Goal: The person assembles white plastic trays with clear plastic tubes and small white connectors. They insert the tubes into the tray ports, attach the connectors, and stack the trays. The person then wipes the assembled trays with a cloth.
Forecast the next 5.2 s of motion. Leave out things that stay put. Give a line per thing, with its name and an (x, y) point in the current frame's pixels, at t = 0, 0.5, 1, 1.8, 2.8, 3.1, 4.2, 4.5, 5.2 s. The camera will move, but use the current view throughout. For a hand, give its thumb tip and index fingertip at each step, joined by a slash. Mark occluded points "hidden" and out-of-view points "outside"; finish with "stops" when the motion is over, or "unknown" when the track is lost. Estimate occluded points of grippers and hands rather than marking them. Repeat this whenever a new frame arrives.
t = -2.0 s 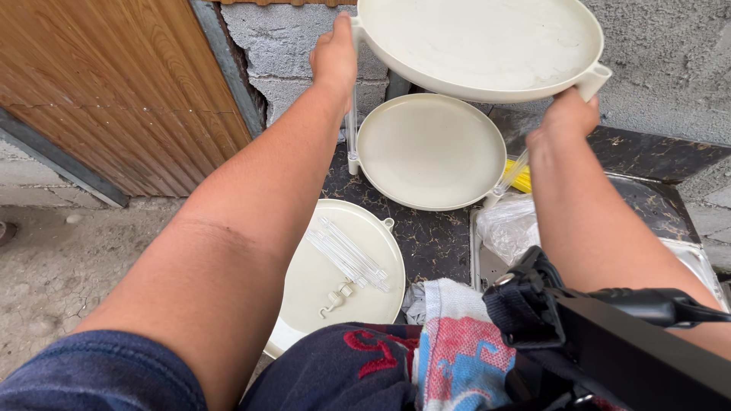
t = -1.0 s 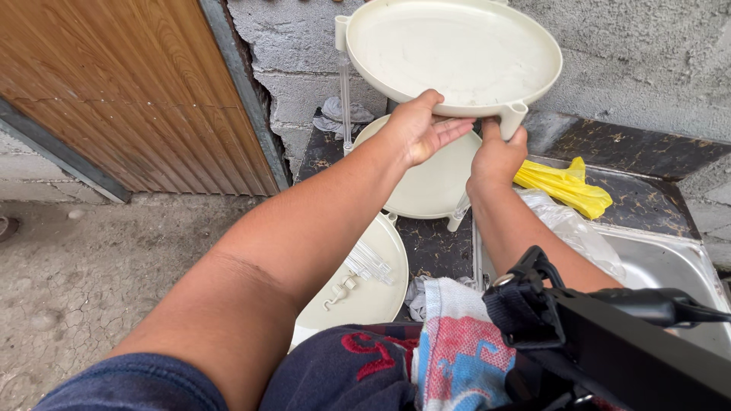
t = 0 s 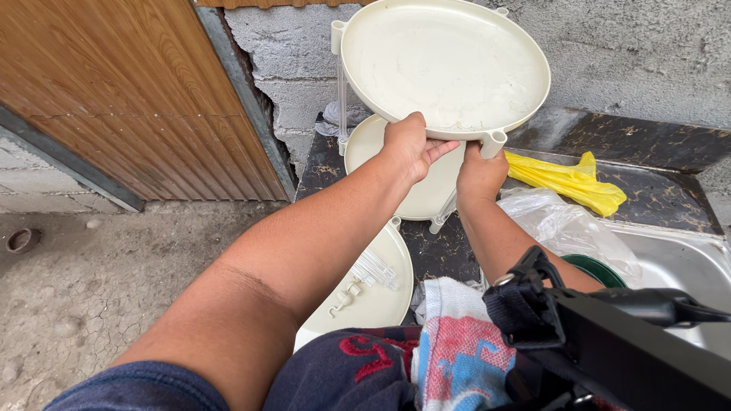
round white plastic tray: (445, 65) (450, 69) (448, 70) (445, 51) (463, 39) (466, 31) (426, 57) (435, 57) (440, 68)
round white plastic tray: (409, 166) (409, 166) (409, 166) (422, 163) (441, 158) (431, 155) (417, 171) (417, 165) (417, 165)
clear plastic tube: (459, 191) (453, 192) (461, 193) (427, 185) (393, 171) (370, 142) (336, 115) stops
clear plastic tube: hidden hidden hidden hidden hidden hidden (493, 162) (491, 163) (484, 175)
left hand: (422, 116)/(433, 118) (411, 115)/(423, 113) (423, 116)/(437, 115) (380, 91)/(395, 91) (403, 140)/(398, 132) (381, 105)/(376, 86) (396, 99)/(403, 98) (397, 96)/(406, 94) (391, 105)/(400, 104)
right hand: (470, 136)/(468, 144) (441, 160)/(456, 167) (469, 145)/(464, 159) (463, 160)/(456, 139) (527, 72)/(521, 64) (519, 60)/(517, 60) (513, 125)/(528, 113) (499, 110)/(501, 106) (489, 135)/(490, 130)

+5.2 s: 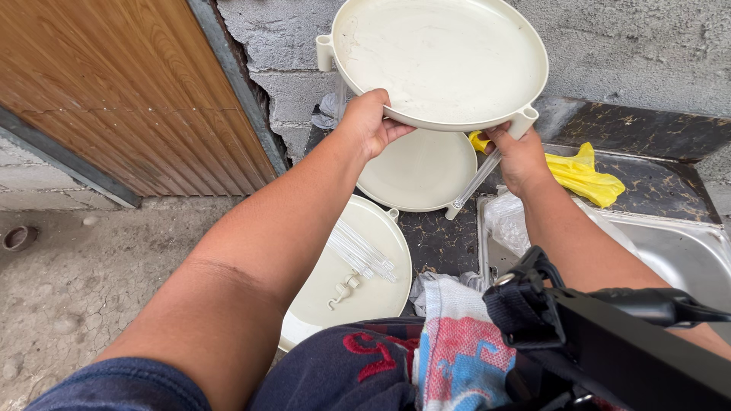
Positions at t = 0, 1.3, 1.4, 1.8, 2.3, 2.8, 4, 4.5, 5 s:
round white plastic tray: (439, 59) (432, 62) (429, 67) (415, 57) (395, 19) (263, 124) (123, 195) (137, 196) (272, 237)
round white plastic tray: (340, 273) (340, 273) (340, 273) (340, 273) (340, 273) (299, 251) (209, 232) (218, 213) (233, 215)
clear plastic tube: (484, 169) (490, 176) (491, 176) (483, 168) (490, 158) (491, 151) stops
left hand: (389, 98)/(398, 97) (407, 116)/(397, 107) (413, 127)/(395, 120) (392, 112)/(391, 100) (349, 72)/(357, 60) (219, 189)/(223, 178) (113, 260)/(103, 257) (123, 259)/(114, 257) (233, 279)/(236, 271)
right hand: (489, 128)/(491, 122) (510, 111)/(513, 108) (513, 110)/(518, 106) (486, 114)/(485, 119) (488, 123)/(509, 122) (404, 240)/(418, 235) (391, 221)/(393, 222) (405, 200)/(405, 201) (409, 210)/(409, 211)

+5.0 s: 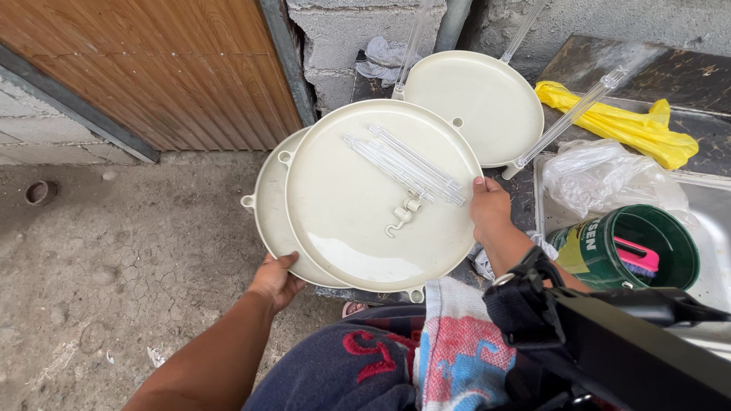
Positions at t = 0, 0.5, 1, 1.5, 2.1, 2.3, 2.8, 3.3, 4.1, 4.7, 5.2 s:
round white plastic tray: (331, 208) (397, 230) (398, 235) (403, 230) hidden hidden hidden hidden hidden (484, 186) (539, 216)
round white plastic tray: (474, 108) (474, 108) (474, 108) (474, 108) (474, 108) (474, 108) (488, 111) (490, 91) (502, 88) (502, 86) (434, 86)
round white plastic tray: (384, 195) (410, 223) (398, 228) (406, 226) (405, 231) (405, 231) (410, 230) (411, 228) (423, 197) (489, 175) (541, 203)
clear plastic tube: (574, 113) (574, 113) (574, 113) (574, 113) (574, 113) (574, 113) (582, 127) (631, 87) (717, 91) outside (730, 85)
left hand: (295, 252)/(294, 243) (355, 295)/(352, 294) (306, 236)/(319, 247) (316, 242)/(316, 236) (319, 246)/(310, 250) (322, 252)/(315, 247) (332, 250)/(324, 242) (337, 240)/(322, 237) (341, 214)/(337, 208) (415, 159)/(392, 167) (444, 139)/(448, 132)
right hand: (478, 180)/(473, 180) (491, 201)/(486, 202) (479, 220)/(474, 221) (482, 226)/(485, 226) (512, 190)/(545, 189) (579, 118)/(637, 97) (593, 112)/(602, 100) (655, 59)/(665, 42) outside outside (710, 43)/(716, 20)

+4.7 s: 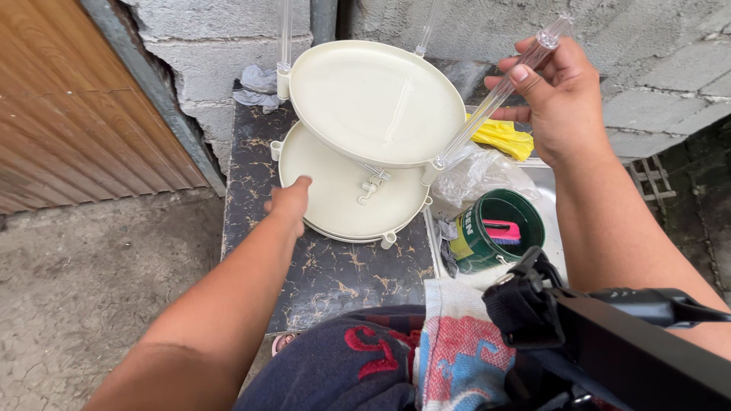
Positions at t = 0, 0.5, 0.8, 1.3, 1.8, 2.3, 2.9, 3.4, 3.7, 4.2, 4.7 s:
round white plastic tray: (354, 188) (368, 198) stops
round white plastic tray: (377, 103) (324, 109) (318, 115) (301, 138) (299, 139) (234, 128) (261, 134) (278, 99) (267, 87) (260, 114) (277, 128)
round white plastic tray: (354, 177) (368, 188) stops
clear plastic tube: (505, 88) (478, 79) (454, 43) (408, 62) (420, 44) (429, 97) (363, 186) stops
clear plastic tube: (432, 23) (432, 23) (432, 23) (432, 23) (432, 23) (432, 23) (432, 23) (432, 23) (432, 23) (432, 23) (386, 29)
left hand: (309, 176)/(293, 187) (319, 152)/(328, 146) (322, 158)/(330, 147) (293, 172)/(308, 161) (280, 171)/(296, 159) (219, 176)/(234, 161) (192, 184)/(218, 166) (174, 156)/(218, 151) (299, 147)/(287, 144) (258, 170)/(262, 155) (254, 185)/(265, 171)
right hand: (514, 71)/(520, 47) (484, 53)/(486, 37) (412, 63)/(412, 85) (372, 74)/(393, 109) (370, 81)/(392, 107) (403, 120)/(405, 119) (394, 124)/(386, 136) (371, 98)/(357, 91) (333, 118)/(329, 113) (382, 80)/(407, 70) (369, 62)/(376, 88)

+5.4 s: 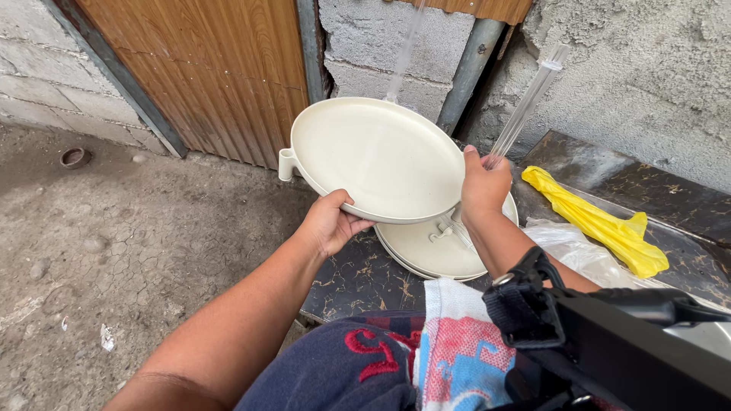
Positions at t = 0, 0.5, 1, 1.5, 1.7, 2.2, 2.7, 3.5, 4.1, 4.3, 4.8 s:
round white plastic tray: (379, 159) (392, 178) (397, 161) (405, 174) (400, 169) (390, 177) (431, 171) (442, 173) (417, 184) (425, 184) (412, 178)
clear plastic tube: (407, 48) (407, 48) (407, 48) (407, 48) (407, 48) (407, 48) (407, 48) (665, 116) (601, 115) (619, 131) (577, 123)
clear plastic tube: (514, 126) (568, 117) (613, 127) (638, 126) (648, 139) (503, 244) (249, 154) stops
left hand: (350, 197)/(362, 192) (336, 198)/(357, 195) (361, 203)/(375, 197) (350, 202)/(369, 198) (351, 204)/(368, 198) (331, 205)/(349, 202) (356, 160)/(372, 172) (363, 193)/(361, 182) (336, 187)/(343, 183) (341, 184)/(342, 176) (330, 174)/(335, 167)
right hand: (471, 147)/(477, 161) (469, 165)/(486, 185) (491, 152)/(503, 163) (522, 146)/(515, 165) (522, 156)/(519, 161) (470, 227)/(463, 224) (500, 207)/(488, 202) (563, 144)/(567, 160) (534, 156)/(534, 168) (568, 140)/(565, 157) (537, 144)/(539, 165)

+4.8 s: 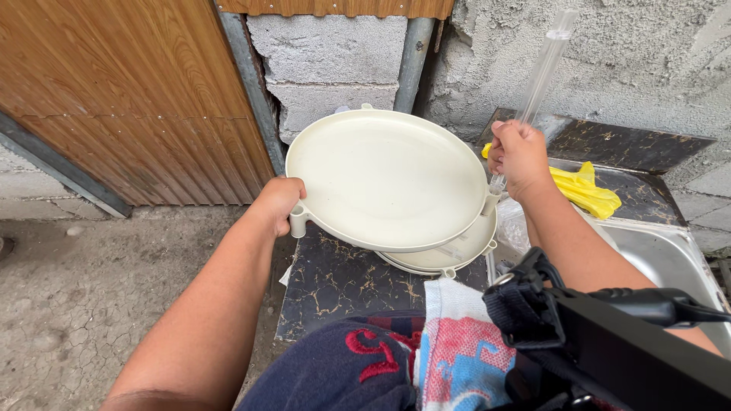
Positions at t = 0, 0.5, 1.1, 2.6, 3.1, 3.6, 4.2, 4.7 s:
round white plastic tray: (386, 179) (376, 181) (369, 190) (361, 107) (387, 86) (338, 107) (347, 139) (349, 135)
clear plastic tube: (533, 99) (513, 113) (498, 136) (386, 208) (387, 212) hidden hidden hidden
left hand: (305, 192)/(308, 185) (293, 188)/(296, 181) (285, 186)/(289, 181) (279, 163)/(297, 162) (344, 177)/(359, 179) (308, 129)/(346, 128) (331, 165)/(337, 157) (336, 153)/(341, 147)
right hand: (495, 124)/(501, 142) (490, 133)/(490, 156) (480, 151)/(476, 170) (405, 220)/(412, 204) (342, 194)/(349, 200) (355, 206)/(372, 204) (376, 206)/(397, 237) (386, 198)/(401, 221)

